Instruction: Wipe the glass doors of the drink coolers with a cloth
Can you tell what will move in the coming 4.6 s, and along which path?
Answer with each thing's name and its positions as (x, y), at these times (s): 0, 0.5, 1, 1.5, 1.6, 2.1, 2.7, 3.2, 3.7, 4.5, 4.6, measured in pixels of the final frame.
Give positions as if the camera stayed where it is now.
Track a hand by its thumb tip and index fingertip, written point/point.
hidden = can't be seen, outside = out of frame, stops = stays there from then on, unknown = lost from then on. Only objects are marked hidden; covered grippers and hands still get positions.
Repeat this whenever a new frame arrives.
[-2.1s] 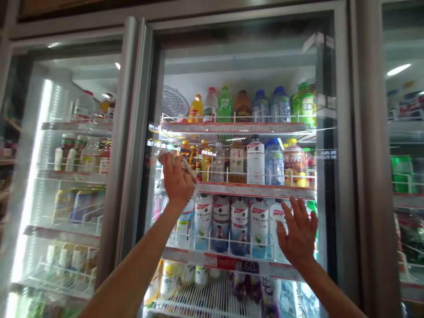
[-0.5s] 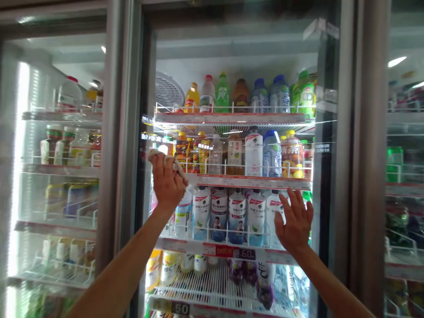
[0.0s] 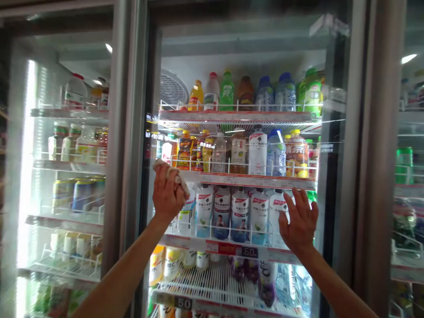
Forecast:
beige patterned cloth: (173, 177) (160, 178) (175, 173) (211, 180) (209, 184) (294, 158) (249, 168) (274, 170) (257, 182) (318, 187) (304, 193)
left hand: (181, 186)/(182, 170) (173, 189)/(173, 173) (188, 188)/(189, 170) (207, 201)/(201, 177) (190, 194)/(182, 173) (183, 189)/(178, 171) (183, 189)/(178, 172) (183, 189)/(177, 171) (183, 190)/(177, 172) stops
right hand: (281, 210)/(284, 193) (282, 210)/(285, 193) (282, 210)/(286, 193) (209, 206)/(205, 187) (204, 202)/(202, 186) (286, 179)/(285, 165) (259, 182)/(255, 175) (275, 194)/(272, 177) (264, 204)/(259, 189) (295, 204)/(307, 188) (288, 210)/(299, 194)

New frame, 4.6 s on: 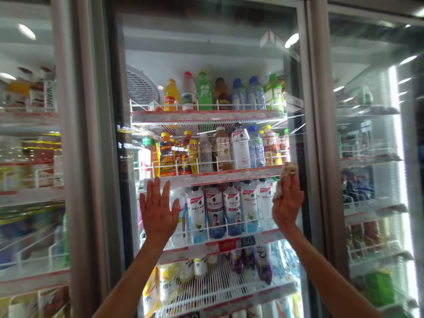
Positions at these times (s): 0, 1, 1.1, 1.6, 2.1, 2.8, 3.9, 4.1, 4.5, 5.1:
beige patterned cloth: (287, 176) (294, 198) (256, 208) (216, 228) (176, 267) (190, 235) (294, 194) (298, 242) (286, 218) (233, 227)
right hand: (276, 194)/(284, 177) (280, 214)/(286, 199) (256, 228)/(255, 213) (229, 245)/(221, 232) (191, 276)/(179, 265) (205, 257)/(193, 248) (288, 220)/(288, 206) (297, 248)/(295, 234) (282, 236)/(280, 221) (242, 235)/(235, 222)

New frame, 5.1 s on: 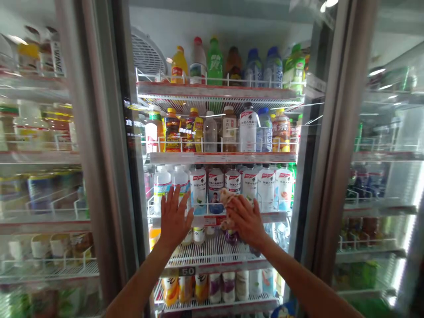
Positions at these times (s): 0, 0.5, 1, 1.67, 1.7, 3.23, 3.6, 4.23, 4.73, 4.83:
beige patterned cloth: (230, 205) (244, 190) (248, 177) hidden hidden (237, 138) (284, 116) (268, 124) (238, 139) (221, 129)
right hand: (238, 213)/(232, 201) (250, 201)/(245, 188) (249, 188)/(247, 176) unknown

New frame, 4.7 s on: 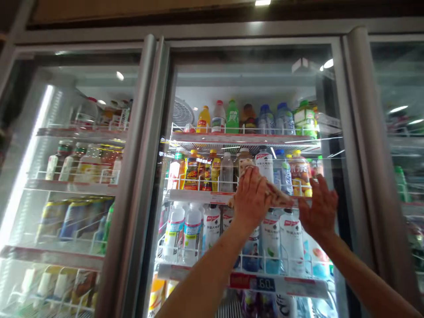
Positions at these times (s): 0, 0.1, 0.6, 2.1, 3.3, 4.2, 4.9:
beige patterned cloth: (255, 183) (238, 172) (211, 164) (271, 179) (254, 189) (248, 167) (278, 179)
left hand: (266, 192)/(262, 176) (241, 180)/(238, 168) (209, 177)/(219, 168) (273, 200)/(279, 184) (250, 211)/(254, 195) (256, 190)/(256, 176) (278, 201)/(282, 186)
right hand: (297, 200)/(309, 180) (304, 197)/(314, 178) (304, 200)/(308, 181) (316, 197)/(321, 176) stops

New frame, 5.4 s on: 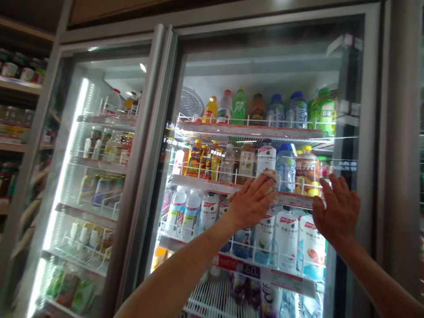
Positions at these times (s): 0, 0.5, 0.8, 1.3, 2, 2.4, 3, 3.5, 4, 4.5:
beige patterned cloth: (267, 179) (247, 181) (180, 167) (170, 165) (211, 166) (223, 168) (261, 156) (269, 141) (291, 162) (304, 189)
left hand: (261, 200)/(268, 186) (246, 200)/(251, 186) (197, 178)/(193, 164) (187, 174)/(183, 162) (223, 178)/(221, 160) (211, 193)/(202, 165) (204, 185)/(201, 167) stops
right hand: (314, 197)/(320, 178) (315, 198)/(321, 178) (315, 197)/(320, 178) (315, 197)/(320, 178) (284, 193)/(287, 173) (211, 184)/(216, 166) (265, 170)/(263, 152) (269, 157)/(268, 140) (286, 179)/(290, 160) (296, 208)/(302, 190)

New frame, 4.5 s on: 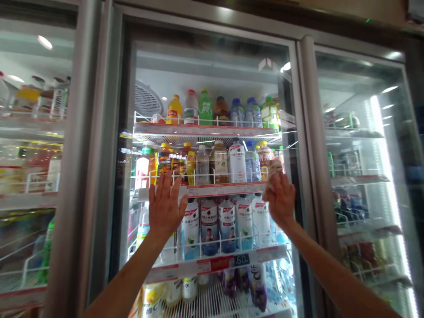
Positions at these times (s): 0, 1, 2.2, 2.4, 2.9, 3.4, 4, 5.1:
beige patterned cloth: (274, 176) (240, 192) (225, 247) (238, 201) (209, 220) (219, 218) (294, 250) (153, 298)
left hand: (186, 195)/(181, 175) (184, 217)/(182, 199) (180, 258)/(181, 240) (176, 270)/(178, 250) (154, 286)/(154, 261) (160, 289)/(161, 262) (172, 286)/(172, 264) outside/(155, 314)
right hand: (270, 193)/(273, 177) (244, 211)/(239, 196) (238, 257)/(227, 248) (237, 225)/(232, 211) (210, 248)/(201, 237) (223, 247)/(214, 236) (292, 265)/(293, 250) (174, 296)/(158, 279)

